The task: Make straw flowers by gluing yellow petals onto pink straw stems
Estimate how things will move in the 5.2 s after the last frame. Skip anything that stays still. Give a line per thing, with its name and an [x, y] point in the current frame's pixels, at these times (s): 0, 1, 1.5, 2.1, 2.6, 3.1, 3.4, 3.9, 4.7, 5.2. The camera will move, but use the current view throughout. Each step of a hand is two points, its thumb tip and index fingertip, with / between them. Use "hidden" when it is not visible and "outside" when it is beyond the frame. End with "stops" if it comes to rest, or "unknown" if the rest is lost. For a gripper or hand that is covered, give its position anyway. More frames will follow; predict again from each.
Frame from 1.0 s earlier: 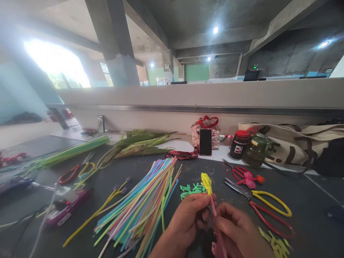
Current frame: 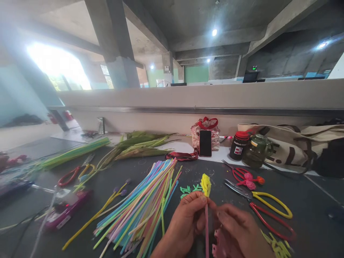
pink straw stem with yellow flower head: [206, 206] [214, 214] [216, 215] [210, 211] [210, 212] [215, 218] [215, 216] [213, 217] [215, 221] [219, 217]
left hand: [208, 199]/[211, 208] [218, 206]/[216, 218] [219, 208]/[218, 222] [216, 204]/[211, 212] [210, 209]/[209, 217] [210, 218]/[212, 225] [211, 214]/[213, 219] [216, 214]/[213, 220] [221, 219]/[215, 225] [222, 212]/[216, 219]
right hand: [216, 212]/[215, 224] [223, 204]/[215, 211] [222, 208]/[220, 218] [225, 204]/[221, 218] [222, 214]/[225, 229] [231, 198]/[226, 200] [243, 191]/[238, 190] [282, 189]/[289, 209] [247, 211]/[245, 214] [245, 214]/[239, 218]

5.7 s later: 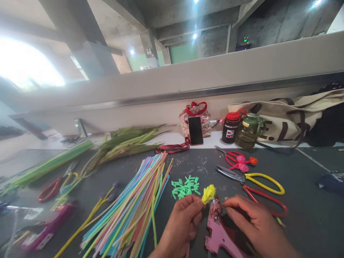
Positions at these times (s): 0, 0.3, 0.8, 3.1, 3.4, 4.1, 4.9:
pink straw stem with yellow flower head: [202, 208] [200, 208] [196, 203] [193, 197] [195, 202] [200, 207] [200, 206]
left hand: [204, 200]/[199, 208] [201, 199]/[199, 207] [198, 195]/[194, 201] [192, 190]/[195, 196] [197, 196]/[196, 207] [206, 202]/[201, 209] [206, 202]/[200, 207]

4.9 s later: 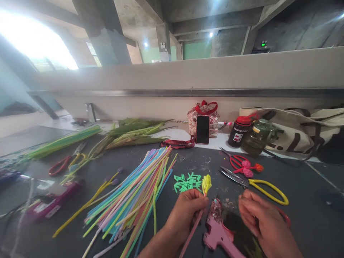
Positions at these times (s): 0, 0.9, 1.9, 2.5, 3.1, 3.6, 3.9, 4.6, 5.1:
pink straw stem with yellow flower head: [204, 203] [208, 208] [207, 208] [209, 208] [209, 209] [209, 208] [208, 205] [212, 209] [210, 207]
left hand: [211, 200]/[203, 203] [215, 203]/[207, 206] [217, 205]/[208, 206] [217, 206]/[209, 208] [217, 207]/[209, 208] [214, 202]/[214, 213] [210, 198]/[214, 206] [215, 204]/[217, 216] [213, 202]/[215, 208]
right hand: [240, 200]/[253, 220] [234, 195]/[236, 195] [233, 200]/[234, 201] [234, 198]/[242, 207] [235, 196]/[245, 211] [234, 193]/[239, 207] [232, 194]/[236, 208] [236, 198]/[249, 212] [230, 201]/[232, 208]

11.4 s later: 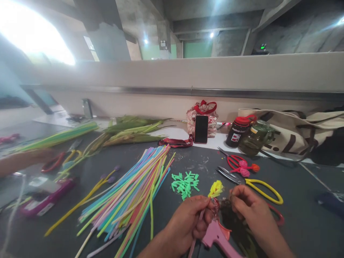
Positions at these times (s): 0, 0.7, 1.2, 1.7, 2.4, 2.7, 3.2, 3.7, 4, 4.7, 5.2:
pink straw stem with yellow flower head: [206, 205] [200, 201] [207, 203] [204, 200] [209, 205] [209, 205] [212, 209] [214, 220] [215, 221] [218, 226] [202, 204]
left hand: [210, 201]/[213, 210] [203, 196]/[203, 203] [208, 200]/[210, 211] [205, 194]/[207, 208] [211, 199]/[205, 207] [211, 199]/[205, 208] [214, 203]/[209, 211] [219, 213]/[215, 224] [219, 215]/[217, 227] [219, 227]/[217, 230] [207, 196]/[207, 199]
right hand: [231, 198]/[235, 202] [221, 199]/[218, 198] [219, 200]/[216, 198] [215, 207]/[210, 211] [219, 198]/[215, 201] [218, 201]/[218, 203] [225, 210]/[226, 181] [230, 223]/[225, 222] [226, 222]/[221, 223] [225, 225]/[222, 231] [237, 199]/[232, 195]

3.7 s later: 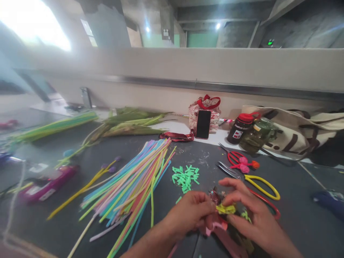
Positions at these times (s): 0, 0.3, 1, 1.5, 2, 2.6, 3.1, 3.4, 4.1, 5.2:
pink straw stem with yellow flower head: [214, 211] [215, 212] [217, 217] [202, 196] [213, 191] [215, 192] [212, 190] [218, 189] [217, 190] [221, 199]
left hand: [220, 205]/[215, 216] [219, 207]/[217, 218] [218, 218]/[216, 221] [208, 189]/[208, 192] [215, 179]/[214, 178] [225, 190]/[216, 190] [217, 187]/[211, 187] [228, 183]/[219, 183] [219, 181]/[221, 184] [230, 191]/[228, 203]
right hand: [230, 215]/[225, 214] [226, 214]/[221, 215] [224, 217]/[221, 222] [238, 193]/[232, 189] [209, 204]/[211, 220] [224, 189]/[222, 194] [210, 199]/[214, 214] [212, 197]/[214, 214] [219, 197]/[222, 214] [231, 189]/[229, 194]

